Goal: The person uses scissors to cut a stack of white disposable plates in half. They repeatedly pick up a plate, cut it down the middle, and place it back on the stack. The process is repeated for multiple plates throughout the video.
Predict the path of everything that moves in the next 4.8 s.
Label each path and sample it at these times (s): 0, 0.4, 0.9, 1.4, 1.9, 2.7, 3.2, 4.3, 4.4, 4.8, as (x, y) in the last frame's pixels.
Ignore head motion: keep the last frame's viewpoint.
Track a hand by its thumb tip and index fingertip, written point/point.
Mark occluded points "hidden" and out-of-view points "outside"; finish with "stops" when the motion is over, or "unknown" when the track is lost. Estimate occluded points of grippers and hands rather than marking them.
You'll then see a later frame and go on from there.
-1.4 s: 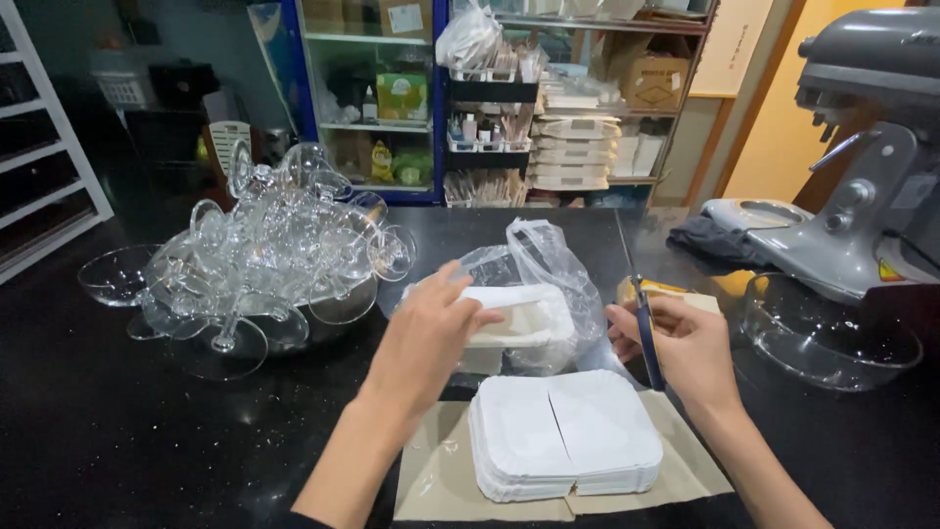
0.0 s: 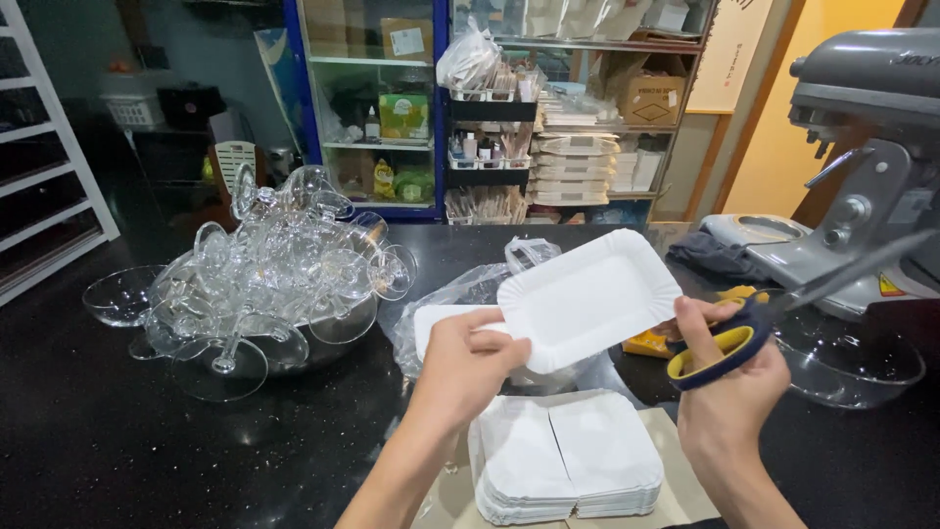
blue and yellow scissors: (771, 309) (585, 346) (575, 359) (580, 356) (578, 356) (578, 354) (569, 363) (585, 354) (586, 353) (596, 350)
white paper plate: (590, 300) (464, 179) (504, 203) (550, 241) (552, 244) (547, 245) (529, 252) (566, 267) (568, 268) (586, 287)
left hand: (524, 349)/(514, 317) (423, 253)/(398, 237) (444, 258)/(424, 240) (478, 278)/(472, 259) (482, 280)/(474, 263) (480, 284)/(468, 260) (504, 305)/(431, 210) (539, 323)/(476, 218) (540, 322)/(477, 218) (555, 340)/(497, 229)
right hand: (686, 303)/(715, 315) (568, 358)/(548, 371) (563, 365)/(536, 386) (567, 356)/(544, 389) (561, 361)/(548, 393) (562, 359)/(563, 405) (551, 376)/(546, 404) (565, 364)/(562, 399) (564, 363)/(561, 397) (570, 356)/(555, 381)

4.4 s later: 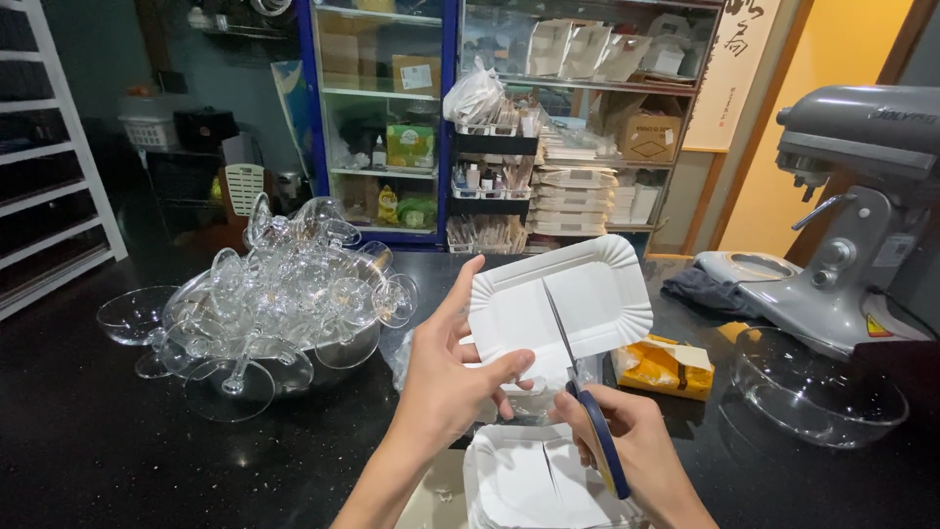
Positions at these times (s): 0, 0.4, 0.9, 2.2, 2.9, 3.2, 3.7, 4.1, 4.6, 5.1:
blue and yellow scissors: (577, 385) (587, 383) (589, 384) (688, 344) (668, 409) (667, 411) (666, 403) (722, 349) (686, 364) (684, 360)
white paper plate: (561, 304) (576, 323) (573, 319) (515, 462) (527, 481) (521, 493) (514, 505) (532, 509) stops
white paper plate half: hidden hidden hidden (666, 435) (666, 438) (659, 435) (660, 427) (656, 375) (629, 409) (625, 417)
left hand: (533, 355)/(477, 254) (547, 373)/(496, 265) (547, 375)/(497, 266) (480, 413)/(484, 438) outside/(529, 416) outside/(532, 418) outside/(571, 428) outside/(571, 418) (623, 487)/(612, 338) (626, 500)/(597, 346)
right hand: (557, 394)/(553, 428) (562, 388)/(548, 412) (566, 388)/(558, 424) (655, 336)/(654, 379) (653, 454)/(706, 433) (655, 454)/(693, 439) (644, 448)/(709, 426) (677, 363)/(680, 368) (670, 376)/(624, 369) (662, 348)/(645, 360)

